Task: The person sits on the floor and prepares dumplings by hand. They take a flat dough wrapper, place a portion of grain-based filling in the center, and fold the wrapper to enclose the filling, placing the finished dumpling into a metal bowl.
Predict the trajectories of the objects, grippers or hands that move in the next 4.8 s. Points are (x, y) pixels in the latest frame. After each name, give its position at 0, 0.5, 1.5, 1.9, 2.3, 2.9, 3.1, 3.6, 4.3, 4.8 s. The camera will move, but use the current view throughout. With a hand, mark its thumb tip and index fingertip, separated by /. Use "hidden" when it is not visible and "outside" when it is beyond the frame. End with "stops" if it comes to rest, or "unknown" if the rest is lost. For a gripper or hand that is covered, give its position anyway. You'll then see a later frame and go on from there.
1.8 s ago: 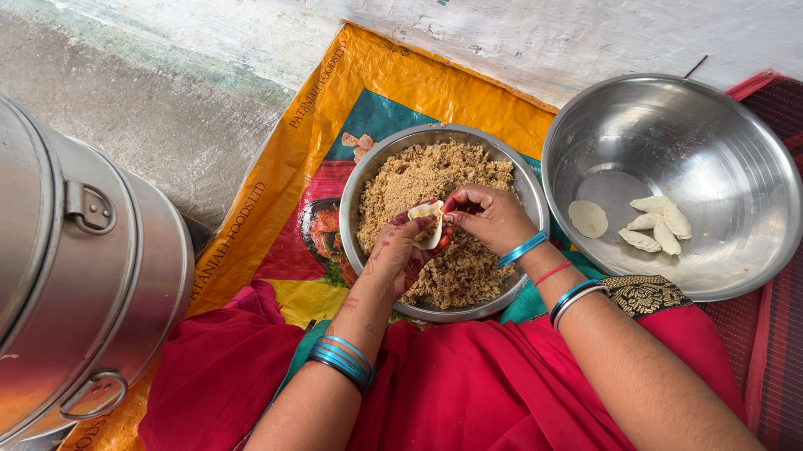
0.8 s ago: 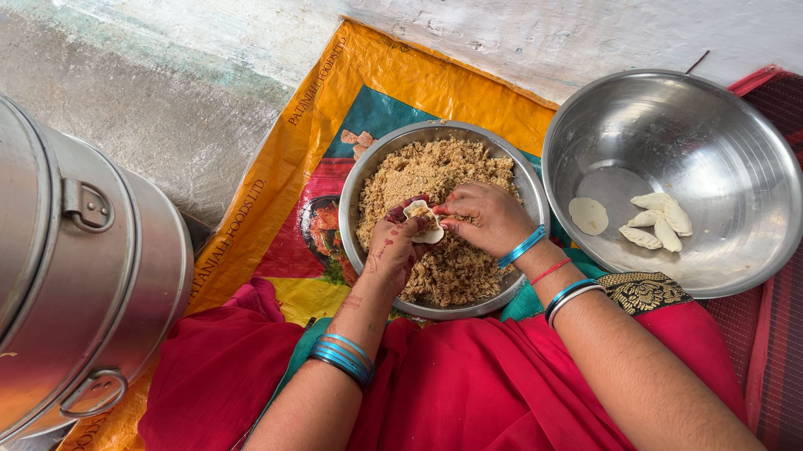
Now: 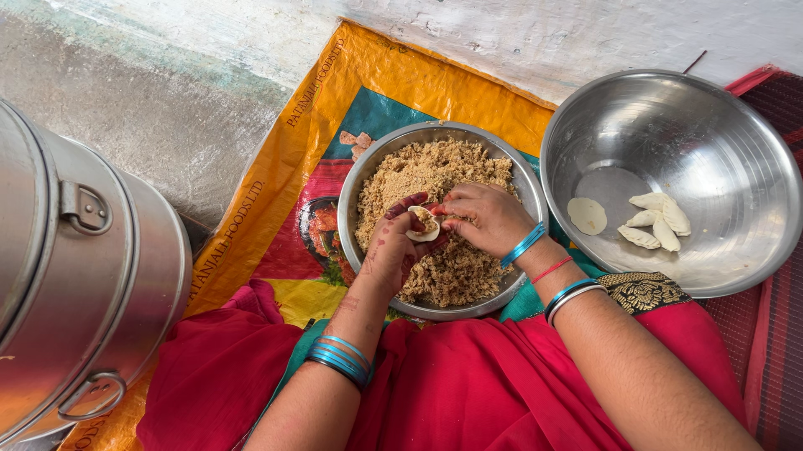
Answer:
filled dough dumpling: (423, 224) (433, 229) (425, 226) (435, 226) (423, 229) (438, 218) (439, 219) (442, 216) (592, 213) (691, 211)
left hand: (417, 217)/(426, 195) (430, 228)/(436, 200) (417, 219)/(435, 204) (428, 224)/(438, 205) (408, 215)/(431, 205) (448, 232)/(451, 215) (449, 229)/(443, 215) (444, 233)/(443, 198) (442, 226)/(436, 199) (443, 225)/(437, 199)
right hand: (447, 227)/(443, 212) (451, 230)/(452, 217) (441, 233)/(440, 219) (444, 236)/(441, 219) (437, 236)/(435, 224) (442, 217)/(445, 210) (442, 219)/(450, 210) (448, 209)/(451, 202) (681, 161)/(669, 164) (585, 220)/(606, 225)

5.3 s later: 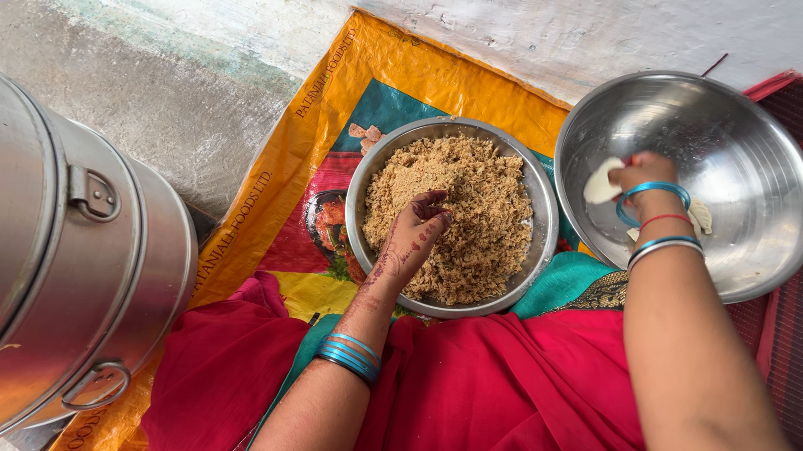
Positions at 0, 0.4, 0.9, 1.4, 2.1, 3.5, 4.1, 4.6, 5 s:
round dough dumpling wrapper: (604, 182) (407, 214) (436, 209) (437, 227) (438, 217) (438, 217) (437, 218) (439, 224) (437, 216)
left hand: (447, 216)/(444, 195) (387, 183)/(418, 185) (431, 200)/(430, 193) (420, 210)/(436, 209) (425, 209)/(433, 200) (433, 207)/(439, 197) (433, 210)/(440, 197) (440, 222)/(440, 200) (426, 210)/(430, 187)
right hand: (603, 174)/(609, 165) (488, 203)/(497, 185) (479, 219)/(488, 191) (443, 225)/(440, 205) (478, 193)/(477, 172) (478, 213)/(487, 209) (461, 215)/(457, 205) (457, 220)/(461, 208) (454, 220)/(455, 207)

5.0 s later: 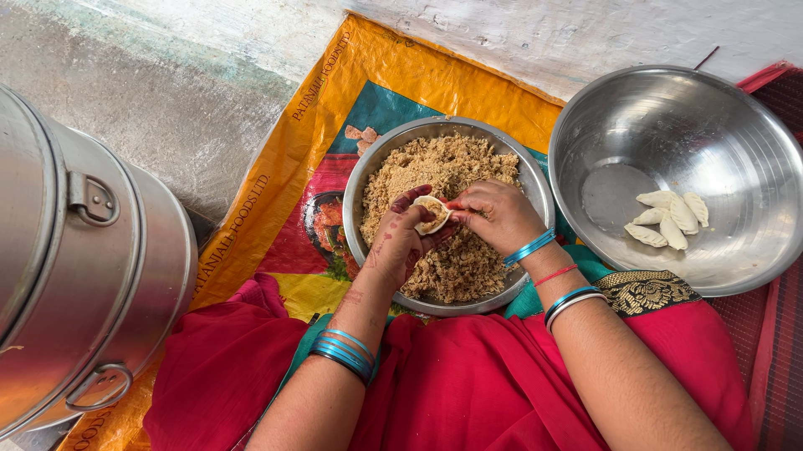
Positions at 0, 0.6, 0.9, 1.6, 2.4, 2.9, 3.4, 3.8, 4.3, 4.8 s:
round dough dumpling wrapper: (432, 215) (434, 222) (435, 218) (430, 222) (429, 223) (433, 221) (429, 224) (446, 215) (445, 216) (586, 139)
left hand: (424, 210)/(429, 187) (427, 214)/(438, 193) (416, 204)/(434, 191) (420, 208)/(434, 195) (414, 211)/(436, 200) (436, 223)/(445, 202) (420, 208)/(437, 199) (455, 228)/(457, 206) (449, 229)/(450, 203) (438, 221)/(434, 184)
right hand: (453, 219)/(453, 207) (457, 221)/(455, 210) (453, 221)/(456, 212) (449, 230)/(448, 213) (445, 233)/(447, 215) (447, 232)/(445, 222) (448, 233)/(442, 221) (450, 214)/(453, 205) (445, 223)/(448, 210) (613, 116)/(589, 124)

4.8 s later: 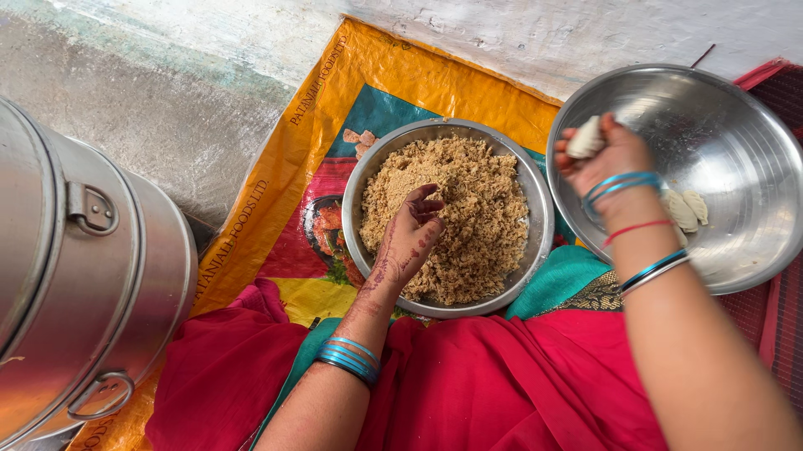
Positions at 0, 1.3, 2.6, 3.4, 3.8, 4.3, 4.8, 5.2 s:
round dough dumpling wrapper: (585, 138) (627, 190) stops
left hand: (438, 223)/(433, 186) (428, 210)/(424, 189) (430, 212)/(424, 191) (429, 211)/(424, 192) (428, 214)/(422, 194) (429, 222)/(424, 202) stops
right hand: (611, 115)/(587, 123) (612, 223)/(619, 230) (595, 225)/(578, 229) (603, 222)/(592, 221) (493, 200)/(490, 177) (602, 175)/(659, 174) (599, 172)/(658, 172) (601, 173)/(638, 168)

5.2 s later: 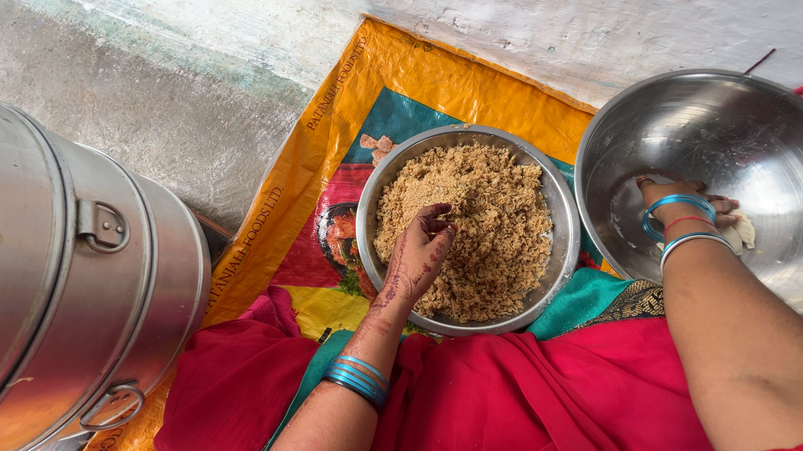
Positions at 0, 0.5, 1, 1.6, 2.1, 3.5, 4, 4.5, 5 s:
left hand: (449, 229)/(445, 207) (452, 225)/(448, 203) (433, 210)/(431, 192) (437, 209)/(435, 191) (439, 209)/(437, 191) (400, 184)/(412, 181) stops
right hand: (634, 177)/(676, 172) (671, 120)/(671, 107) (517, 185)/(510, 157) (771, 249)/(746, 232) (801, 274)/(774, 273) (434, 199)/(428, 173) (452, 243)/(435, 221) (486, 195)/(486, 163) (492, 232)/(482, 204)

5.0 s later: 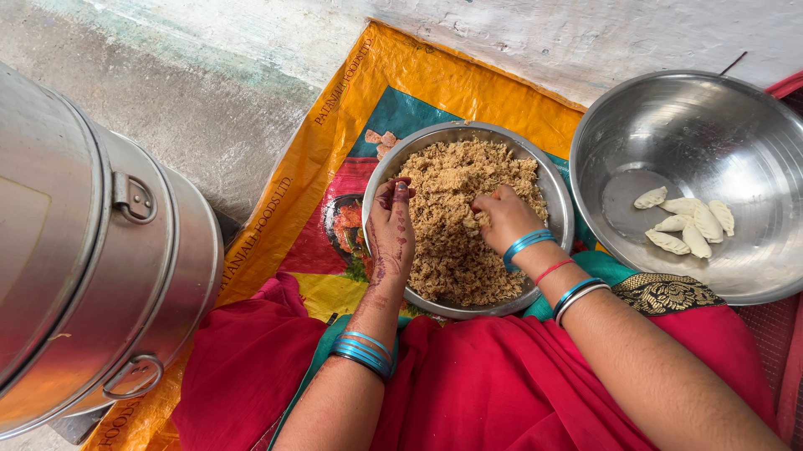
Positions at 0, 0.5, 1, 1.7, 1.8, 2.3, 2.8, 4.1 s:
right hand: (487, 232)/(477, 205) (483, 198)/(491, 175) (468, 223)/(456, 205) (442, 251)/(438, 224) (463, 252)/(447, 227) (491, 210)/(485, 184) (499, 188)/(499, 176) (484, 182)/(491, 158)

